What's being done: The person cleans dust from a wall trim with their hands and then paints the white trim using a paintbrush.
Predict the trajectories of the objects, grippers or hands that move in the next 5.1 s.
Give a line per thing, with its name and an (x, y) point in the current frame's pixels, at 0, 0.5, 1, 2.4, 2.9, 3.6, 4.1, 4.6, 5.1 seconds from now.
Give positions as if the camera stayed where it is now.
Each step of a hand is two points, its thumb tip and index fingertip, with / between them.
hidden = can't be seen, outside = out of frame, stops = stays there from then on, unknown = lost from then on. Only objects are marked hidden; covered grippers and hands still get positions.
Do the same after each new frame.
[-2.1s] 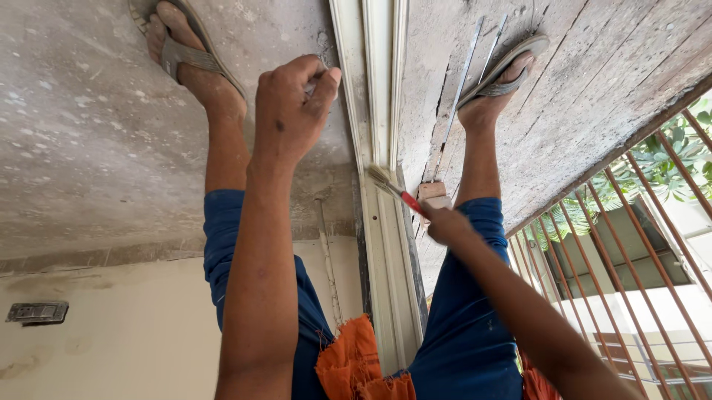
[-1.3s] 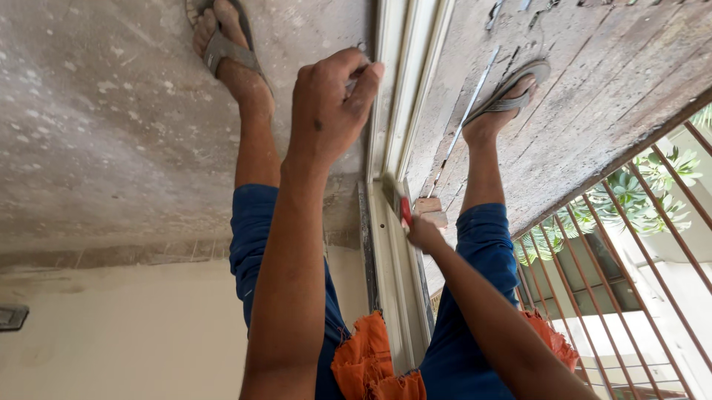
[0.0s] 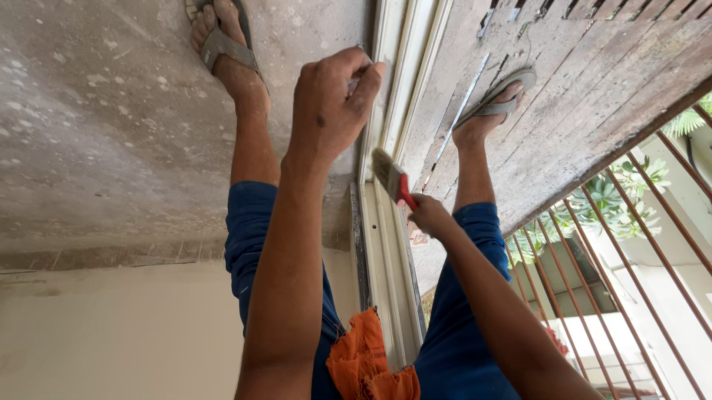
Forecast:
red-handled paintbrush: (398, 184) (400, 114) (386, 187) hidden outside (437, 52) outside outside (452, 45)
left hand: (381, 64)/(371, 85) (377, 67)/(365, 91) (382, 63)/(370, 85) (379, 60)/(369, 85) (382, 47)/(368, 74) (380, 31)/(371, 62) (378, 29)/(369, 59) (376, 18)/(364, 50) (373, 31)/(362, 61)
right hand: (410, 216)/(407, 195) (407, 158)/(412, 129) (390, 220)/(392, 197) outside (529, 45)/outside (450, 111)/(452, 58) outside outside (455, 106)/(464, 78)

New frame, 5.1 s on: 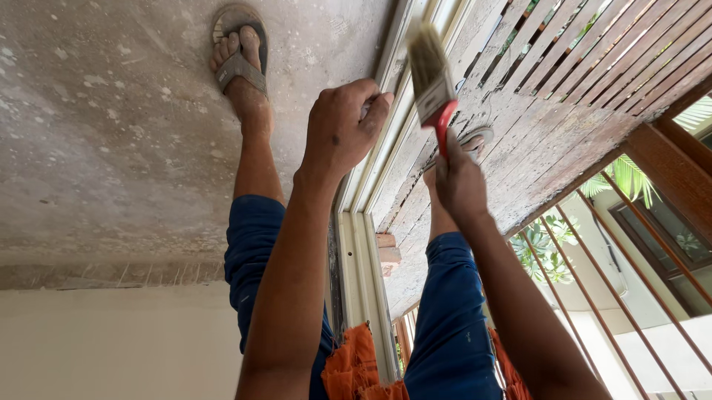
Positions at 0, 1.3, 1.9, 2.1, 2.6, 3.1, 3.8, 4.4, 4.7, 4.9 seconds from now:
red-handled paintbrush: (437, 107) (418, 126) (450, 157) (404, 203) (546, 46) (442, 128) (440, 149) (468, 114) (391, 238) (397, 253)
left hand: (389, 94)/(376, 115) (379, 100)/(366, 118) (393, 98)/(380, 116) (394, 99)/(378, 121) (398, 104)/(383, 123) (408, 101)/(394, 120) (411, 100)/(399, 118) (406, 99)/(394, 115) (409, 94)/(400, 109) (406, 92)/(398, 108)
right hand: (437, 156)/(444, 133) (429, 157)/(432, 143) (456, 202)/(464, 180) (420, 227)/(421, 213) (539, 72)/(539, 61) (438, 163)/(446, 149) (446, 190)/(449, 168) (466, 168)/(469, 149) (401, 246)/(404, 247) (411, 261)/(412, 260)

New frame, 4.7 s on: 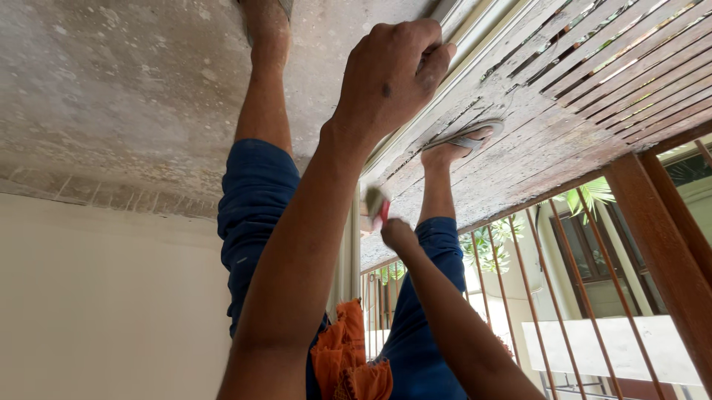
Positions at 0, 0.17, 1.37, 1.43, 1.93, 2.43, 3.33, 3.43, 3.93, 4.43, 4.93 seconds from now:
red-handled paintbrush: (380, 209) (383, 225) (376, 180) (385, 173) (508, 77) (497, 120) (537, 42) (541, 28) (422, 153) (457, 64) outside
left hand: (450, 45)/(434, 63) (447, 42)/(433, 61) (433, 69)/(416, 85) (438, 68)/(421, 85) (450, 63)/(432, 77) (457, 56)/(437, 73) (452, 38)/(431, 59) (452, 41)/(432, 63) (454, 32)/(421, 52) (440, 36)/(414, 58) (436, 22)/(413, 49)
right hand: (389, 218)/(391, 221) (396, 235)/(397, 235) (385, 197)/(386, 192) (391, 191)/(392, 185) (518, 120)/(515, 102) (486, 188)/(478, 184) (513, 100)/(537, 71) (517, 85)/(537, 57) (426, 198)/(430, 178) (466, 98)/(465, 86) (571, 45)/(570, 30)

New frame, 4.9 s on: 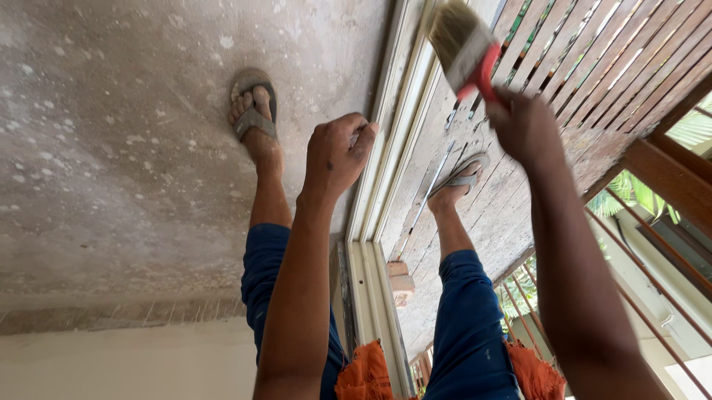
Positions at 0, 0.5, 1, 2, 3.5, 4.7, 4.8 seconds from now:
red-handled paintbrush: (475, 67) (413, 205) (415, 159) (423, 37) (393, 135) (433, 52) (445, 26)
left hand: (374, 123)/(365, 142) (381, 121)/(371, 138) (372, 124)/(360, 142) (367, 124)/(349, 143) (380, 112)/(367, 126) (388, 107)/(374, 122) (388, 107)/(374, 121)
right hand: (494, 107)/(492, 96) (425, 230)/(425, 219) outside (438, 93)/(434, 58) (409, 163)/(405, 151) (440, 87)/(438, 75) (454, 77)/(452, 59)

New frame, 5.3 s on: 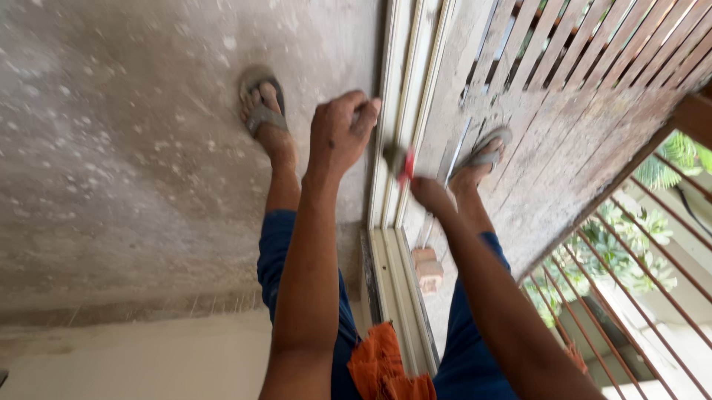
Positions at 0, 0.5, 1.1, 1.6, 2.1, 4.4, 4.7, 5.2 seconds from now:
red-handled paintbrush: (404, 164) (421, 33) (405, 85) outside (437, 35) hidden hidden outside
left hand: (378, 98)/(365, 122) (369, 104)/(361, 119) (369, 103)/(358, 119) (369, 95)/(359, 114) (373, 95)/(364, 116) (391, 97)/(386, 113) stops
right hand: (407, 178)/(407, 180) (437, 60)/(435, 39) (419, 115)/(417, 113) outside (460, 55)/(453, 46) outside outside outside

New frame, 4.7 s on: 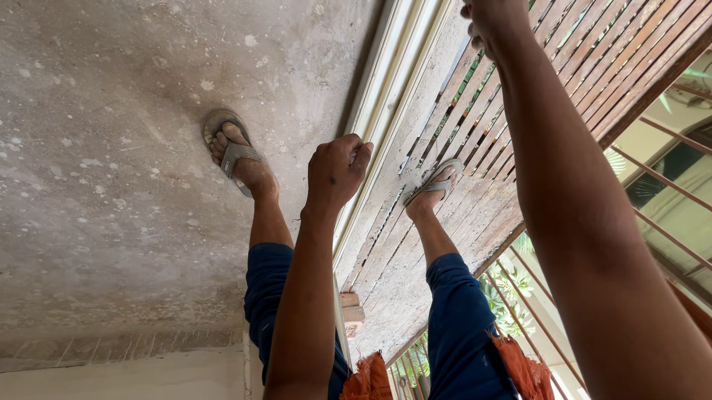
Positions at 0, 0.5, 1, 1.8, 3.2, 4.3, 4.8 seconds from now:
red-handled paintbrush: hidden (442, 3) (467, 6) (238, 113) (310, 89) (311, 85) (317, 79)
left hand: (369, 144)/(363, 158) (370, 142)/(364, 155) (368, 142)/(361, 157) (302, 147)/(289, 124) (359, 130)/(351, 134) (357, 127)/(346, 137) (363, 122)/(353, 133)
right hand: outside/(469, 18) (458, 28)/(453, 8) (458, 68)/(471, 36) (365, 104)/(371, 71) (364, 64)/(386, 2) unknown

